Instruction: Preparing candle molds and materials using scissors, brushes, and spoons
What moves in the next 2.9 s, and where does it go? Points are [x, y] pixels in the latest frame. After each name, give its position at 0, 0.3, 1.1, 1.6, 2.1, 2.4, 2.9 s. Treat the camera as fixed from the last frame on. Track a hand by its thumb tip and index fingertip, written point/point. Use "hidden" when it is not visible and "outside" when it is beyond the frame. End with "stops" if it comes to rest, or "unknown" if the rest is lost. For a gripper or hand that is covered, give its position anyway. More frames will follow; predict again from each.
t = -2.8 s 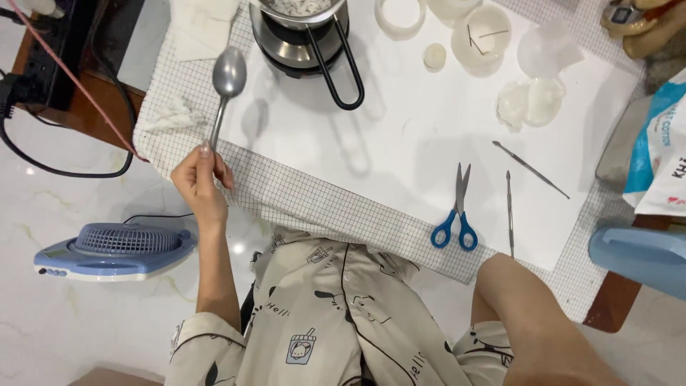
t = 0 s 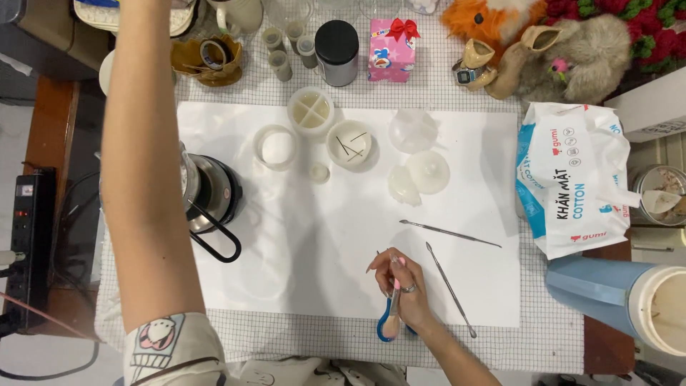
pink makeup brush: [394, 300] [394, 299] [402, 240] [390, 154] outside outside hidden
right hand: [393, 257]/[371, 272] [398, 251]/[374, 261] [398, 266]/[394, 216] [364, 152]/[371, 150] outside [256, 5]/outside [339, 74]/[348, 81]

